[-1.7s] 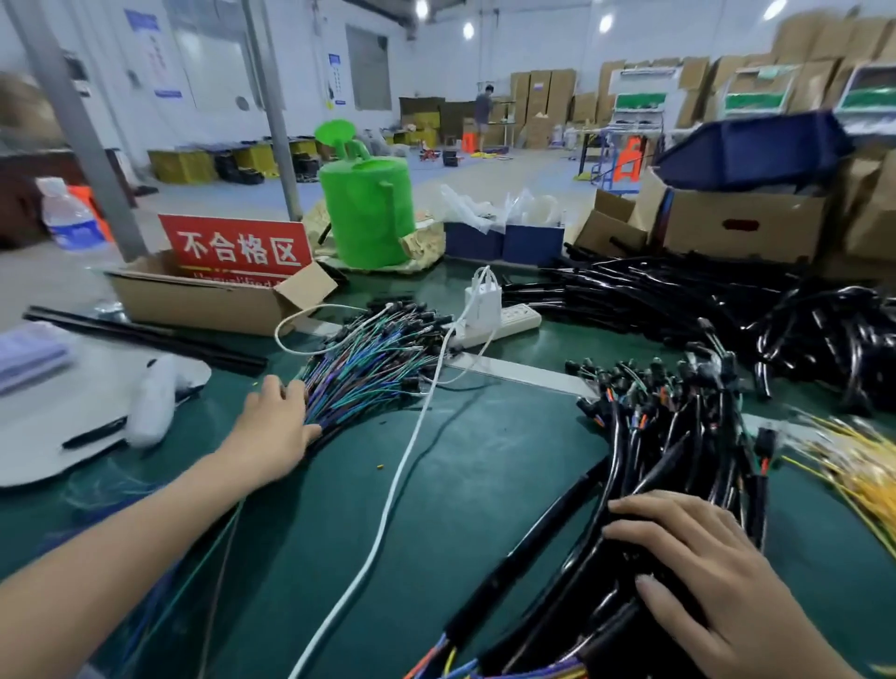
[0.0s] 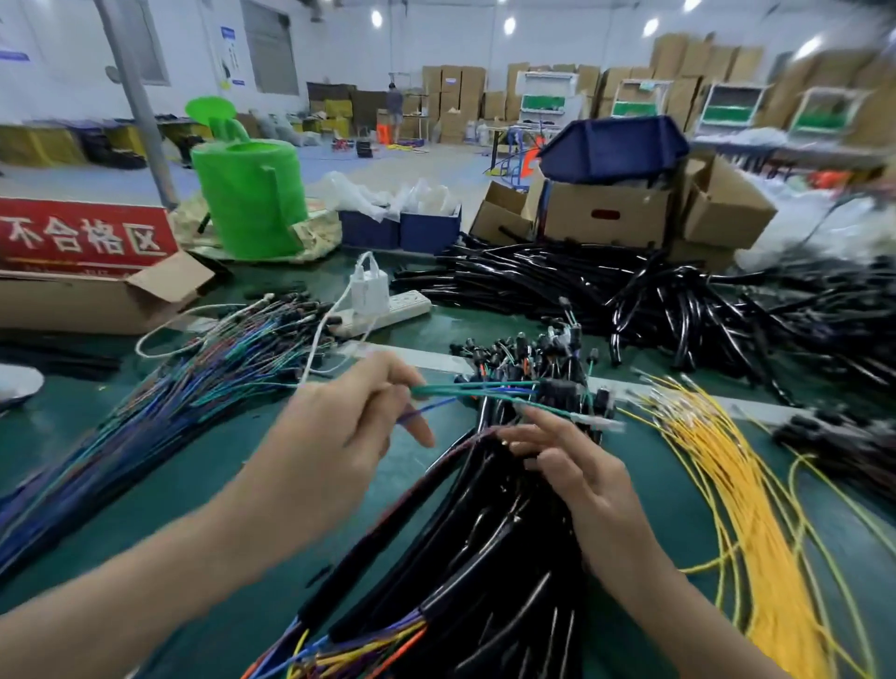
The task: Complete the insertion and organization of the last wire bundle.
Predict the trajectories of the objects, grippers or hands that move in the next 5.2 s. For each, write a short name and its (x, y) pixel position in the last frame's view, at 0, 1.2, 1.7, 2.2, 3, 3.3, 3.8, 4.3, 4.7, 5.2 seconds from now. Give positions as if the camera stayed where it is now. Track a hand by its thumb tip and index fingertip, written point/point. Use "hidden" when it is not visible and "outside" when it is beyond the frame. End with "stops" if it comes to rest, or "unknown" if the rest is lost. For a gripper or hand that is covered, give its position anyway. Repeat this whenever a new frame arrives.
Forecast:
blue and green wire bundle: (469, 393) (539, 372) (558, 433) (538, 450) (527, 458) (514, 439) (529, 456) (520, 465) (528, 470) (523, 473)
yellow wire: hidden hidden (763, 598) (743, 434) (499, 442) (483, 434) (507, 440) (502, 448) (510, 446) (510, 444)
left hand: (399, 381)/(419, 393) (478, 442)/(509, 464) (510, 494)/(539, 492) (503, 493)/(518, 520) (509, 518)/(526, 528) (489, 486)/(490, 500) (497, 502)/(500, 517) (490, 498)/(512, 525) (496, 498)/(519, 533) (490, 512)/(512, 545)
right hand: (529, 449)/(509, 415) (661, 349)/(666, 336) (750, 587)/(719, 581) (719, 382)/(709, 383) (434, 563)/(430, 563) (777, 449)/(761, 447) (894, 485)/outside outside outside/(878, 442) outside

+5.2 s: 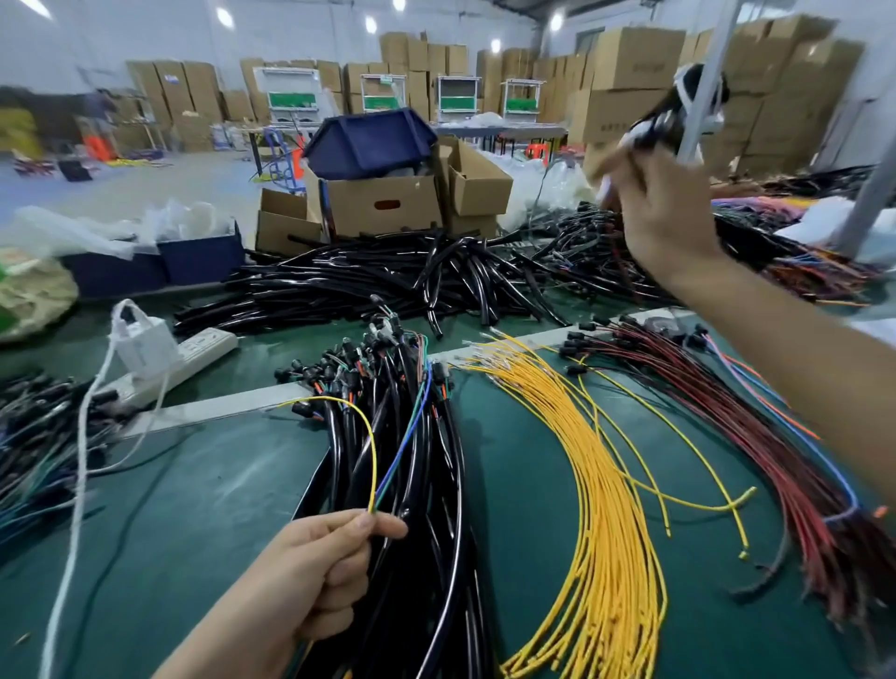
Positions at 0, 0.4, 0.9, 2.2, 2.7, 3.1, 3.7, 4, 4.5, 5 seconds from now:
blue and green wire bundle: (393, 469) (381, 462) (385, 464) (380, 458) (381, 445) (406, 407) (400, 412) (398, 411) (404, 405) (407, 399)
yellow wire: (372, 448) (364, 445) (366, 454) (387, 407) (400, 374) (439, 339) (434, 339) (433, 338) (425, 338) (426, 350)
red and black wire pair: (623, 210) (356, 428) (442, 468) (391, 443) (382, 454) (417, 410) (409, 419) (411, 417) (421, 405) (426, 395)
left hand: (375, 522)/(407, 540) (378, 509)/(405, 519) (375, 505)/(414, 504) (372, 494)/(400, 511) (362, 499)/(406, 504) (340, 506)/(360, 446) (341, 499)/(346, 452) (363, 496)/(353, 448) (357, 483)/(372, 457) (337, 487)/(356, 461)
right hand: (612, 150)/(597, 179) (392, 326)/(386, 347) (420, 368)/(410, 390) (373, 417)/(367, 438) (378, 402)/(385, 405) (427, 345)/(434, 355) (425, 351)/(428, 357) (423, 350)/(426, 354) (416, 362)/(415, 369) (411, 415)/(391, 403)

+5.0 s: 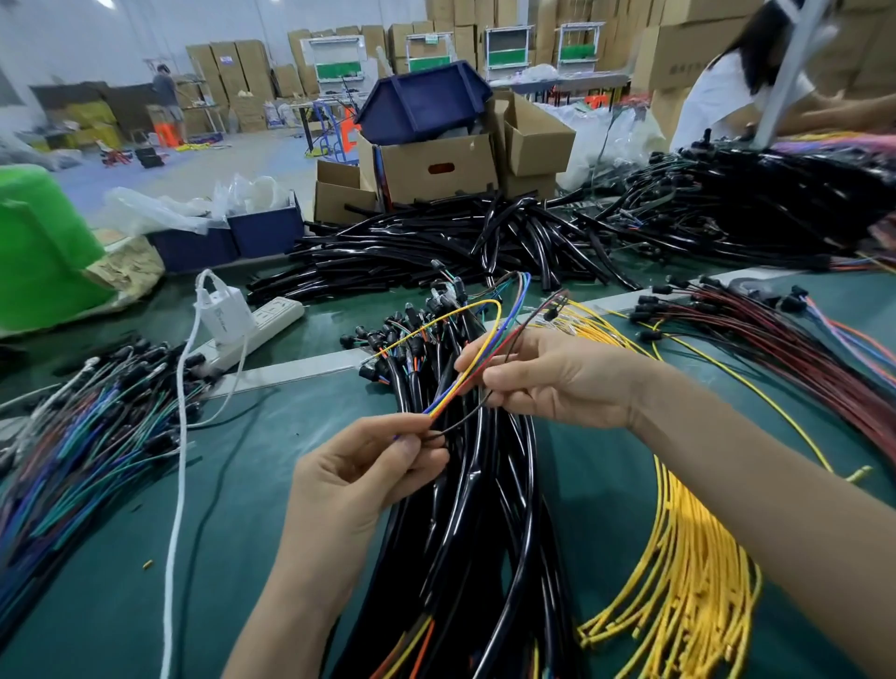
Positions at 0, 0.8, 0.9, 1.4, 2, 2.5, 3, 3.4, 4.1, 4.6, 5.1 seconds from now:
blue and green wire bundle: (477, 361) (466, 399) (482, 397) (492, 396) (482, 397) (479, 419) (477, 408) (475, 403) (478, 415) (507, 404) (533, 404)
yellow wire: (497, 311) (462, 374) (477, 372) (486, 370) (477, 364) (461, 370) (466, 381) (459, 383) (464, 388) (479, 377) (517, 367)
red and black wire pair: (497, 357) (487, 390) (500, 388) (516, 393) (498, 392) (492, 405) (489, 394) (487, 389) (487, 401) (509, 400) (573, 390)
orange and blue wire pair: hidden hidden hidden outside (729, 381) (489, 384) (494, 373) (496, 375) (495, 380) (525, 389) (579, 391)
left hand: (411, 447)/(427, 422) (474, 501)/(470, 508) (479, 555)/(465, 532) (465, 559)/(477, 534) (461, 482)/(483, 495) (466, 482)/(488, 492) (465, 478)/(497, 472) (455, 471)/(491, 480) (453, 507)/(492, 479) (461, 488)/(475, 500) (390, 435)/(405, 430)
right hand: (481, 377)/(461, 365) (559, 365)/(563, 375) (695, 307)/(700, 314) (893, 358)/(887, 350) unknown

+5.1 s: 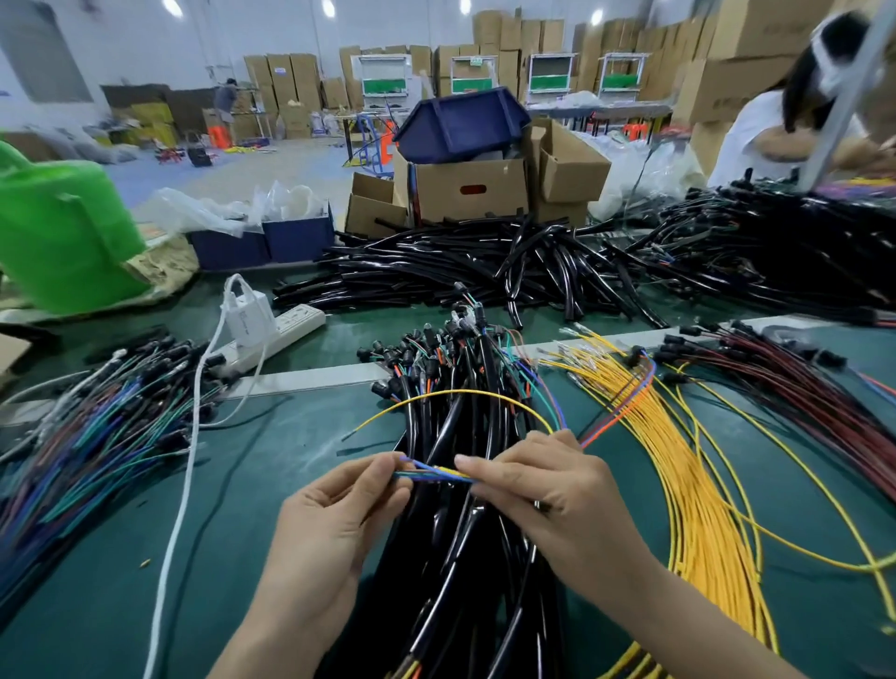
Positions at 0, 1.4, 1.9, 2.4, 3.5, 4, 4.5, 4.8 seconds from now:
blue and green wire bundle: (539, 448) (539, 465) (550, 472) (568, 457) (607, 463) (614, 462) (627, 444) (632, 454)
yellow wire: (525, 407) (518, 412) (516, 419) (510, 414) (575, 416) (558, 391) (542, 388) (543, 388)
red and black wire pair: (581, 438) (604, 454) (619, 472) (644, 469) (661, 461) (662, 459) (702, 456) (700, 451)
orange and blue wire pair: (588, 440) (613, 473) (628, 480) (651, 472) (667, 462) (668, 460) (709, 459) (707, 455)
black plastic sleeve: hidden hidden hidden hidden (551, 237) (498, 317) (357, 531) (357, 570)
left hand: (389, 464)/(406, 461) (413, 481)/(432, 464) (440, 494)/(449, 454) (461, 483)/(477, 446) (515, 298)/(507, 288) unknown
right hand: (474, 480)/(455, 451) (472, 485)/(452, 456) (485, 485)/(459, 455) (491, 489)/(483, 483) (514, 442)/(525, 487) (523, 465)/(541, 458) (555, 460)/(565, 459) (557, 473)/(555, 467)

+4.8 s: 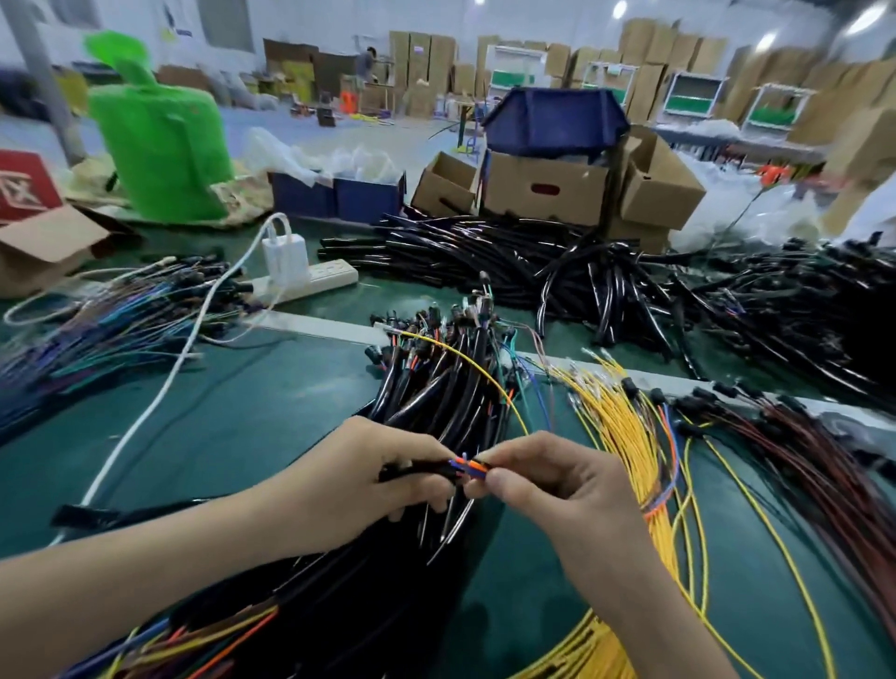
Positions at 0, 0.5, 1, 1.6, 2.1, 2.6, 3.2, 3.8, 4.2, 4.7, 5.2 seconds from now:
blue and green wire bundle: (567, 483) (564, 485) (567, 492) (557, 494) (561, 498) (550, 508) (554, 514) (554, 516) (555, 517) (538, 507) (489, 399)
yellow wire: (497, 386) (503, 390) (514, 391) (525, 393) (525, 393) (506, 391) (514, 398) (505, 392) (503, 391) (508, 391) (442, 373)
red and black wire pair: (641, 504) (641, 508) (634, 506) (628, 500) (628, 504) (624, 508) (624, 510) (627, 507) (629, 507) (623, 490) (522, 396)
orange and blue wire pair: (647, 511) (647, 515) (640, 513) (633, 507) (634, 510) (629, 516) (630, 518) (633, 514) (635, 515) (628, 495) (513, 405)
black plastic sleeve: (252, 497) (255, 496) (264, 527) (249, 535) (247, 537) (219, 548) (239, 525) (234, 538) (235, 547) (250, 554) (221, 503)
left hand: (449, 488)/(457, 499) (452, 487)/(475, 463) (445, 491)/(461, 478) (440, 496)/(461, 477) (446, 495)/(442, 480) (439, 524)/(437, 547) (449, 513)/(437, 561) (454, 506)/(450, 542) (466, 512)/(461, 548) (472, 497)/(460, 547) (459, 390)/(432, 442)
right hand: (485, 477)/(478, 468) (489, 473)/(477, 460) (475, 486)/(463, 475) (466, 502)/(460, 485) (468, 500)/(458, 495) (468, 515)/(457, 511) (465, 521)/(457, 516) (460, 521)/(460, 510) (461, 527)/(469, 516) (501, 457)/(504, 478) (497, 313)/(416, 317)

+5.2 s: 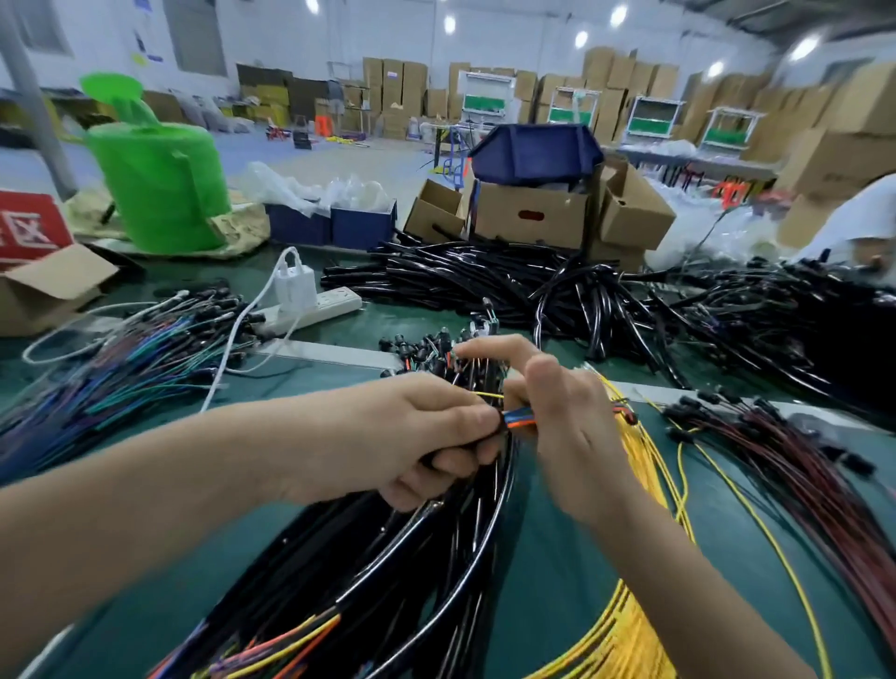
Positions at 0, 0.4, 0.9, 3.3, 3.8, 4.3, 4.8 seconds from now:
blue and green wire bundle: (532, 417) (456, 323) (416, 354) (548, 505) (527, 424) (510, 361) hidden
yellow wire: (490, 396) (500, 370) hidden hidden hidden hidden hidden
red and black wire pair: (560, 413) (461, 320) (405, 344) hidden hidden hidden hidden
orange and blue wire pair: (553, 421) (453, 330) (407, 364) hidden hidden hidden hidden
black plastic sleeve: (308, 518) (240, 478) (124, 490) (365, 543) (434, 505) (492, 473) (447, 485)
left hand: (500, 410)/(483, 456) (405, 326)/(399, 378) (336, 354)/(324, 422) unknown
right hand: (543, 347)/(457, 348) (474, 245)/(468, 258) (414, 333)/(481, 372) (516, 511)/(499, 468) unknown

